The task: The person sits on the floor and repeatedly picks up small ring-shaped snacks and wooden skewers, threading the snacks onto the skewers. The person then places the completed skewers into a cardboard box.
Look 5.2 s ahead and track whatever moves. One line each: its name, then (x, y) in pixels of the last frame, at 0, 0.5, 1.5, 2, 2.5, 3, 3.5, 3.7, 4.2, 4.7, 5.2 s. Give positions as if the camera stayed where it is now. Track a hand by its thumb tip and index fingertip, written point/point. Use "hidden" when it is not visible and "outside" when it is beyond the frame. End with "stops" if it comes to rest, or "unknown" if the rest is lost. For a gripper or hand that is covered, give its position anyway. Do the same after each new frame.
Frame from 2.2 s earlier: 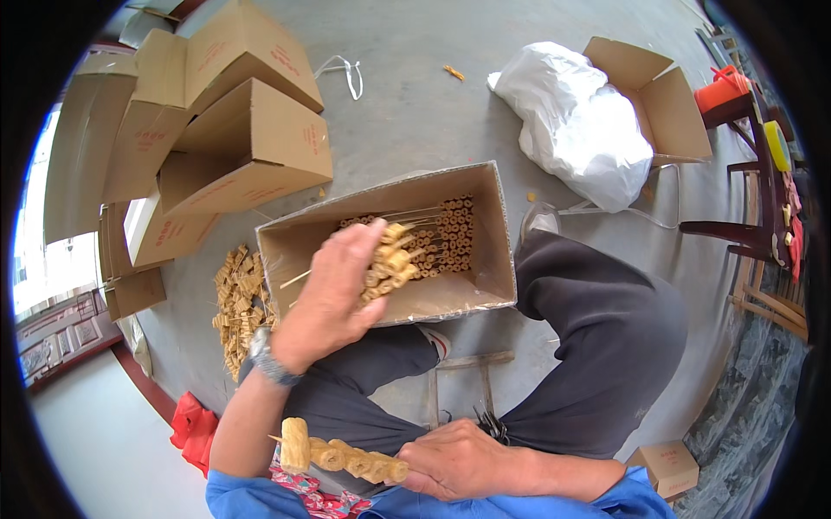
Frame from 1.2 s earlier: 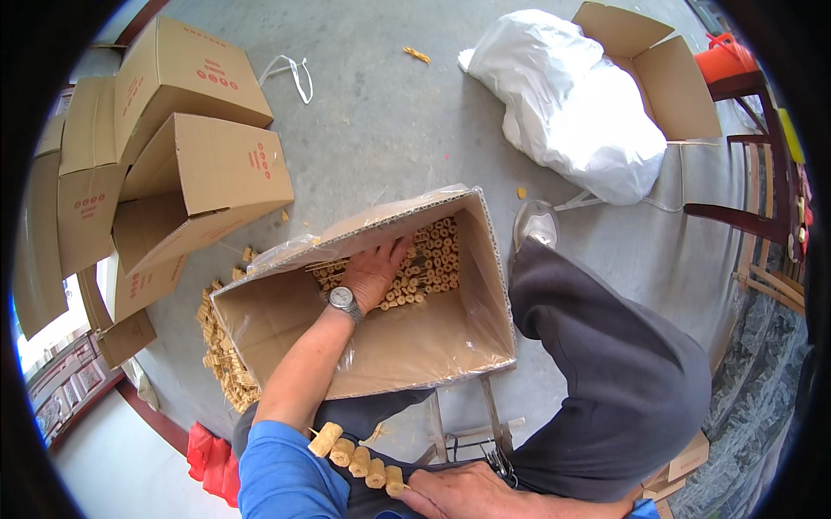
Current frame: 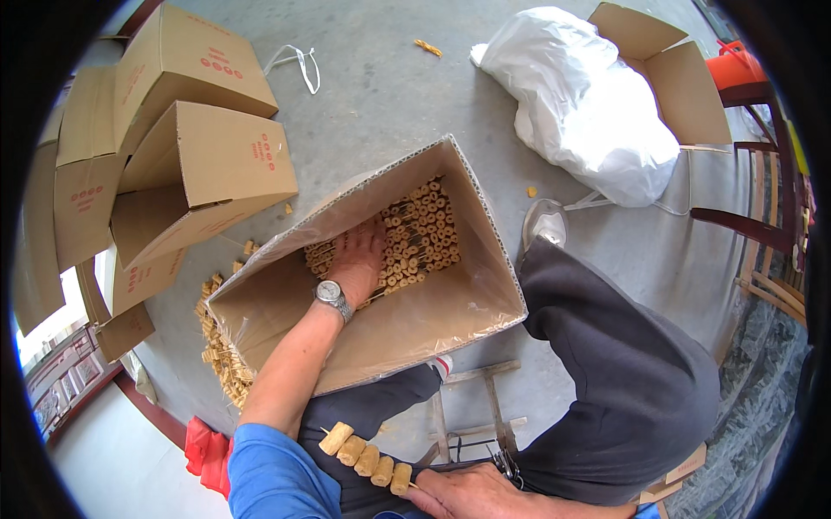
open cardboard box with plastic lining: (373, 270) (372, 272) (358, 246) stops
single skewer of ring snacks: (367, 461) (367, 463) (410, 423) (445, 470) (394, 430) (388, 421) (271, 459) (242, 469) (249, 473) (265, 473) hidden
bunch of snack skewers: hidden hidden hidden (279, 426) (279, 426) (282, 425) outside outside outside outside outside
left hand: (377, 256)/(379, 220) (383, 259)/(384, 230) (206, 369)/(200, 338) (345, 426)/(349, 420) (356, 373)/(346, 367) (359, 381)/(359, 381) (311, 467)/(319, 465) (312, 515)/(318, 509) outside/(357, 508) (373, 518)/(391, 511) (331, 417)/(333, 411)
right hand: (412, 498)/(433, 493) (413, 501)/(430, 492) (432, 470)/(432, 474) (465, 509)/(474, 497) (434, 491)/(446, 484) (432, 487)/(446, 480) (335, 507)/(346, 501) (301, 508)/(309, 498) outside/(333, 512) outside/(336, 513) (340, 496)/(345, 487)

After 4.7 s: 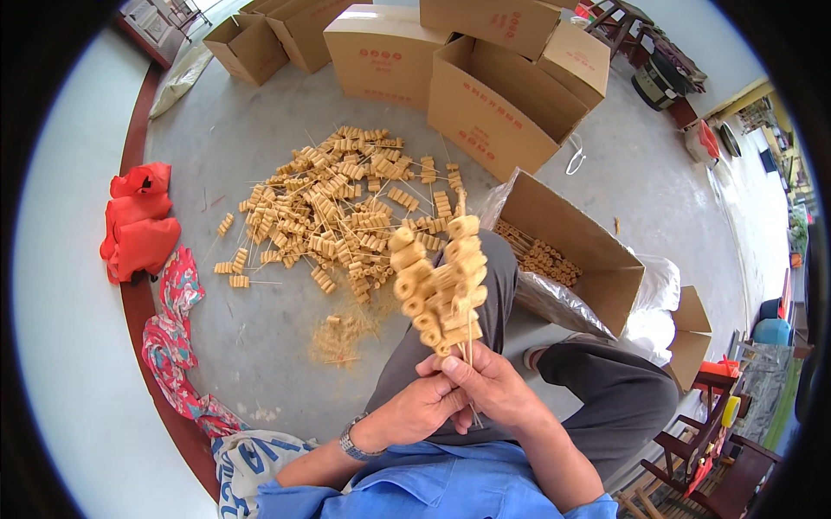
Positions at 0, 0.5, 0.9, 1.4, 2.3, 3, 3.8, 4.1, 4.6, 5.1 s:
bunch of snack skewers: (435, 292) (533, 258) (523, 240) (518, 191) (721, 451) (702, 445) (676, 431) (677, 433) (688, 449) (690, 437)
left hand: (470, 393)/(478, 401) (352, 308)/(352, 307) (371, 280)/(367, 261) (310, 283)/(310, 273) (552, 390)/(590, 352) (548, 391)/(557, 356) (508, 361)/(536, 305) (508, 374)/(538, 322) (524, 398)/(557, 333) (524, 388)/(557, 346)
right hand: (449, 359)/(433, 365) (541, 334)/(530, 336) (538, 326)/(529, 330) (516, 330)/(504, 340) (569, 409)/(550, 408) (561, 416)/(536, 418) (542, 415)/(509, 418) (556, 407)/(518, 411) (555, 414)/(517, 425) (557, 406)/(526, 421)

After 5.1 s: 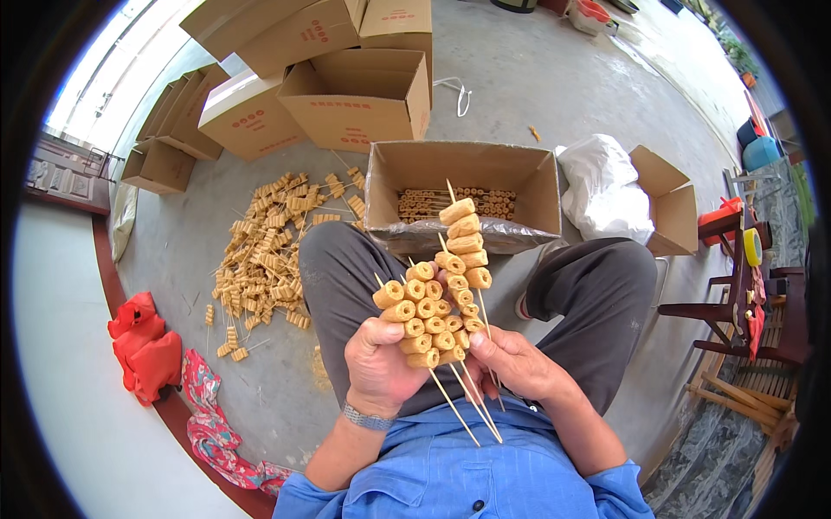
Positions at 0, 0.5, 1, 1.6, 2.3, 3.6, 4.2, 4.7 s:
bunch of snack skewers: (435, 301) (429, 307) (408, 303) (409, 312) (409, 319) (403, 269) (427, 195) (441, 217)
left hand: (393, 328)/(438, 274) (393, 333)/(443, 281) (366, 328)/(411, 260) (363, 334)/(414, 260) (362, 344)/(415, 269) (391, 305)/(391, 226) (381, 254)/(361, 180) (348, 234)/(322, 194)
right hand: (474, 333)/(462, 361) (467, 345)/(468, 380) (472, 342)/(471, 351) (466, 377)/(460, 396) (476, 379)/(469, 401) (400, 335)/(428, 225) (421, 242)/(448, 170) (450, 232)/(452, 202)

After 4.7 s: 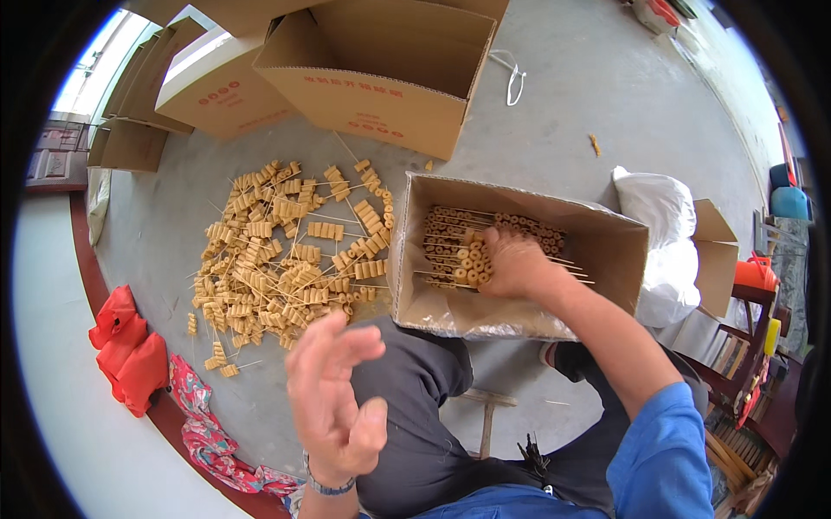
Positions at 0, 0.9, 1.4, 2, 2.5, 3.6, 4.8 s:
bunch of snack skewers: hidden hidden hidden (252, 272) (254, 257) (212, 292) (371, 496)
left hand: (383, 405)/(331, 325) (422, 385)/(435, 358) (412, 409)/(424, 385) (290, 310)/(284, 294) (282, 284)/(282, 259) (222, 329)/(225, 342) (337, 500)/(362, 488)
right hand: (489, 284)/(496, 240) (458, 288)/(454, 242) (476, 272)/(479, 237) (565, 331)/(561, 307) (559, 327)/(556, 302) (555, 369)/(554, 344) (325, 489)/(313, 467)

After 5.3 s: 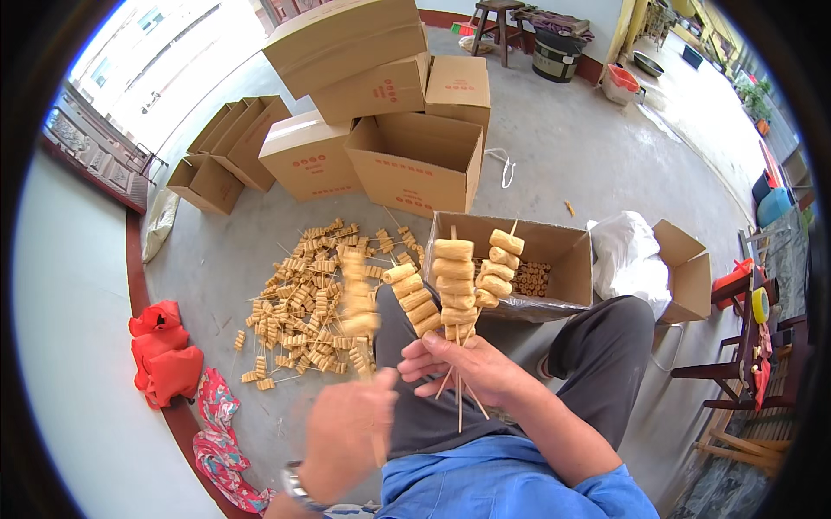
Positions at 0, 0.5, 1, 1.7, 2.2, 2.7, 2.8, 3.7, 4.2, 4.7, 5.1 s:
bunch of snack skewers: (454, 288) (466, 331) (498, 326) (490, 354) (492, 355) (493, 358) (496, 361) (496, 375) (506, 371) (501, 360) (486, 369)
left hand: (388, 405)/(394, 381) (465, 427)/(467, 421) (459, 399)/(445, 351) (431, 344)/(479, 322) (442, 351)/(469, 309) (429, 351)/(468, 324) (429, 349)/(471, 330) (419, 359)/(467, 337) (451, 355)/(484, 333) (427, 344)/(482, 323) (433, 357)/(495, 324)
right hand: (434, 332)/(413, 350) (459, 376)/(436, 383) (489, 363)/(479, 371) (493, 394)/(451, 422) (484, 395)/(461, 409) (488, 396)/(475, 410) (487, 395)/(474, 405) (499, 417)/(488, 427) (505, 413)/(498, 438) (543, 391)/(507, 431) (517, 403)/(490, 458)

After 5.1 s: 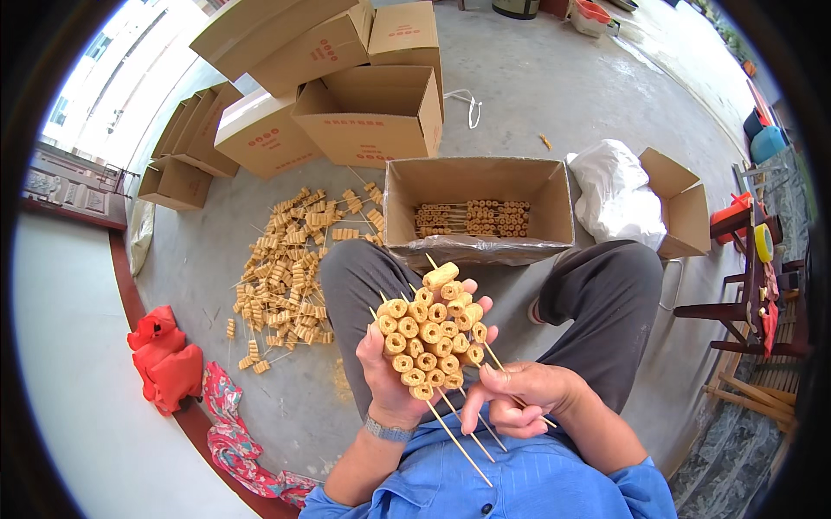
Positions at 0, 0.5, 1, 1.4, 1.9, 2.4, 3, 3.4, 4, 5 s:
open cardboard box with plastic lining: (479, 210) (479, 210) (479, 210) (479, 210) (479, 210) (479, 210) (475, 217) (477, 233) (473, 227) (469, 221)
bunch of snack skewers: (428, 333) (426, 336) (412, 333) (390, 286) (384, 267) (470, 190) (440, 209) (446, 238) (441, 232) (438, 231)
left hand: (364, 325)/(448, 276) (371, 333)/(448, 283) (374, 339)/(421, 292) (353, 290)/(387, 254) (327, 263)/(379, 224) (406, 224)/(401, 206) (430, 278)/(424, 256) (433, 302)/(427, 280) (439, 290)/(433, 268) (451, 269)/(447, 254)
right hand: (483, 365)/(461, 428) (488, 381)/(495, 404) (410, 376)/(443, 269) (379, 324)/(424, 249) (384, 290)/(412, 228) (469, 213)/(482, 165) (452, 212)/(436, 187) (454, 239)/(445, 213) (451, 236)/(442, 212) (457, 235)/(458, 233)

